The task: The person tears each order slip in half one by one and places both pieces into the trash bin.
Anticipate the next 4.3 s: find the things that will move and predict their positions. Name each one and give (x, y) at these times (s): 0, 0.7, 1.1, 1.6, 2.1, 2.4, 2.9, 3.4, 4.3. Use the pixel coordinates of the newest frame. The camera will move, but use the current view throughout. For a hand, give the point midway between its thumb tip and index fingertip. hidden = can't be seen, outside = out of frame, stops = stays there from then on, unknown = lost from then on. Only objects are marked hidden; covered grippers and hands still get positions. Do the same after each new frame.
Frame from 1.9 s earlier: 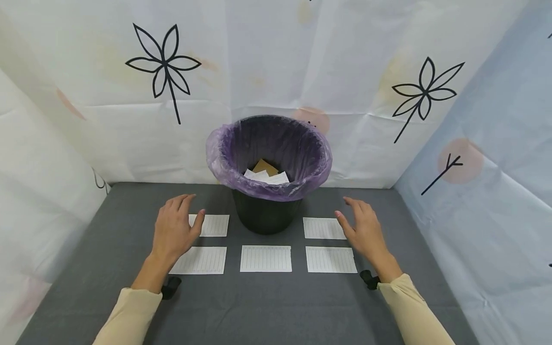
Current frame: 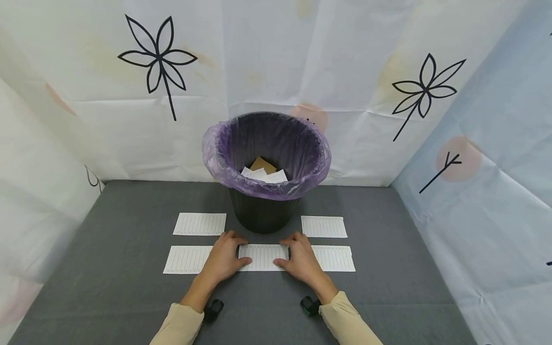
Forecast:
white lined order slip: (263, 258) (263, 260) (264, 255) (269, 252) (271, 250) (273, 249) (274, 249) (279, 232) (282, 195)
left hand: (247, 254) (247, 253) (254, 251) (259, 248) (264, 243) (268, 241) (271, 237) (274, 223) (278, 181)
right hand: (276, 255) (276, 253) (278, 251) (277, 246) (275, 243) (275, 242) (275, 238) (280, 221) (282, 182)

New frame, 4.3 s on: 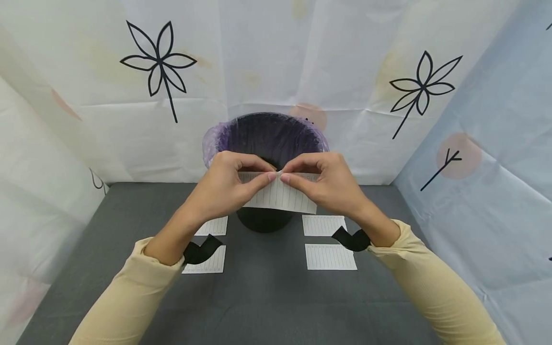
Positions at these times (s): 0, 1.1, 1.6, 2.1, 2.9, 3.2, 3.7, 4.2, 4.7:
white lined order slip: (279, 193) (273, 189) (259, 179) (254, 167) (258, 118) (260, 117) (284, 127) hidden hidden
left hand: (275, 179) (268, 171) (257, 161) (251, 143) (257, 93) (258, 95) (261, 103) (261, 110) (261, 130)
right hand: (280, 180) (289, 175) (307, 167) (317, 145) (290, 92) (284, 93) (280, 100) (285, 110) (294, 130)

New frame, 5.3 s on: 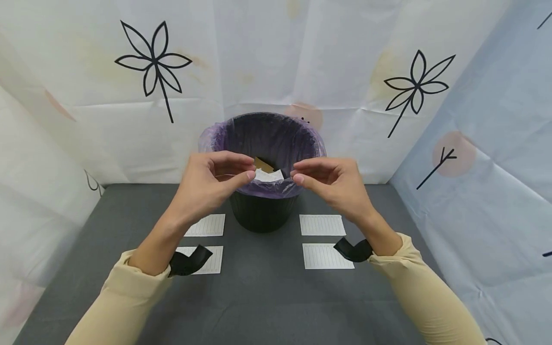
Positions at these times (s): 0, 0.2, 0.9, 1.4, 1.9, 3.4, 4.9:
left hand: (252, 171) (252, 188) (242, 234) (219, 244) (184, 245) (177, 252) (192, 260)
right hand: (293, 176) (293, 192) (284, 231) (273, 249) (255, 260) (208, 255) (215, 251)

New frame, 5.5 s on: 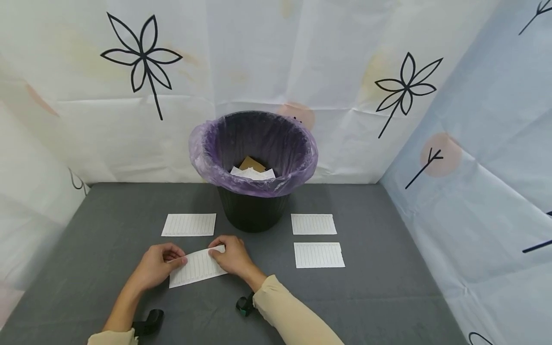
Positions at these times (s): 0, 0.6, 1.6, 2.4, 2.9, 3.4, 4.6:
white lined order slip: (198, 266) (199, 267) (224, 255) (248, 247) (256, 246) (260, 246) (255, 248)
left hand: (183, 261) (183, 261) (209, 246) (240, 238) (249, 237) (255, 236) (253, 234)
right hand: (208, 252) (208, 251) (235, 241) (259, 235) (260, 236) (263, 235) (255, 236)

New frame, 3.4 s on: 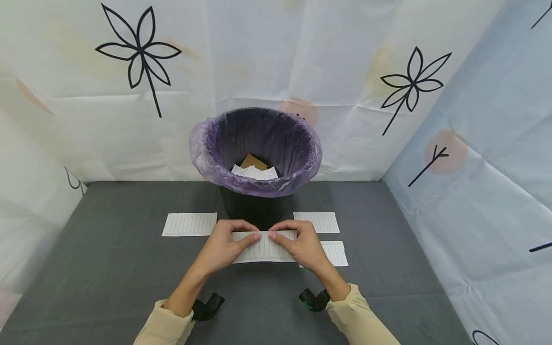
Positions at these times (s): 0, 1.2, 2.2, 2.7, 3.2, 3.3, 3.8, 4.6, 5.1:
white lined order slip: (264, 247) (258, 249) (248, 237) (236, 234) (241, 218) (242, 210) (248, 169) (251, 127) (254, 114)
left hand: (259, 237) (257, 235) (243, 221) (236, 216) (243, 199) (243, 190) (251, 145) (261, 102) (259, 89)
right hand: (267, 236) (259, 237) (274, 230) (284, 224) (285, 206) (286, 199) (290, 158) (275, 108) (271, 93)

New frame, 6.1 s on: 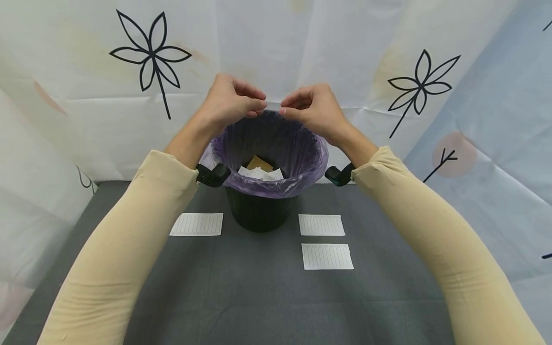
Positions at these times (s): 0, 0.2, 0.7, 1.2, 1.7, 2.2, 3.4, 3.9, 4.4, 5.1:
left hand: (263, 101) (263, 103) (275, 131) (282, 178) (292, 221) (295, 238) (311, 254) (312, 257) (310, 258) (310, 251)
right hand: (279, 109) (282, 112) (301, 133) (303, 180) (309, 214) (323, 231) (337, 248) (335, 252) (333, 255) (322, 251)

